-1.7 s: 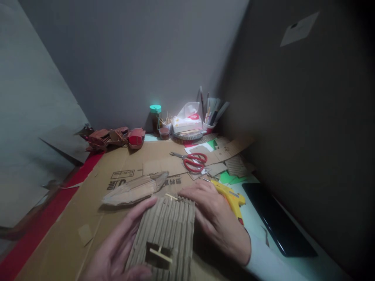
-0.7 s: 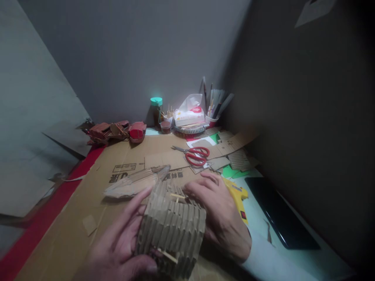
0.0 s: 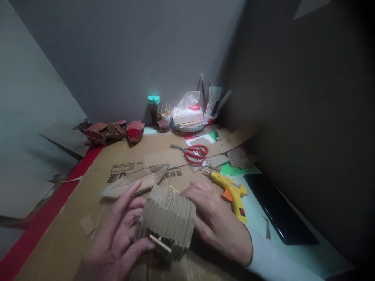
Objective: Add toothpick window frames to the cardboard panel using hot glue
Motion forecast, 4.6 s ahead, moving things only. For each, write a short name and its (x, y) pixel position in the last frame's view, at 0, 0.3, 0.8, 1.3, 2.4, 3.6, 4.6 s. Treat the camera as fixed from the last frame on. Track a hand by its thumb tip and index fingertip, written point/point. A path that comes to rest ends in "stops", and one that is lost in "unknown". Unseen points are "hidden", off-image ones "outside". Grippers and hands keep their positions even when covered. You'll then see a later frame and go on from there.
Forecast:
corrugated cardboard panel with window cutouts: (168, 216) (168, 215) (168, 218) (166, 220) (162, 221) (163, 217) (163, 213)
toothpick piece: (161, 244) (156, 239) (163, 237) (162, 242) (164, 242) (165, 236) (162, 230)
left hand: (158, 225)/(136, 185) (153, 215)/(142, 186) (152, 228)/(155, 199) (151, 230)/(149, 205) (152, 232)/(154, 201) (162, 230)/(156, 197) (159, 223)/(151, 191)
right hand: (186, 206)/(181, 214) (186, 210)/(190, 223) (185, 207)/(186, 218) (184, 211)/(179, 216) (179, 244)/(174, 212) (179, 235)/(175, 215) (180, 235)/(174, 206)

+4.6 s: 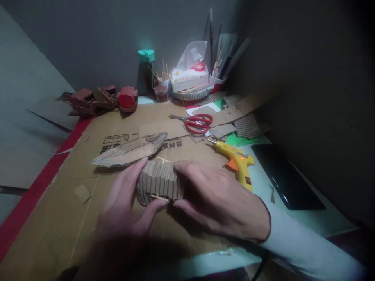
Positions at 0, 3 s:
corrugated cardboard panel with window cutouts: (160, 181) (151, 202)
left hand: (156, 191)/(145, 159) (139, 218)/(139, 186)
right hand: (179, 202)/(172, 174) (175, 248)/(160, 181)

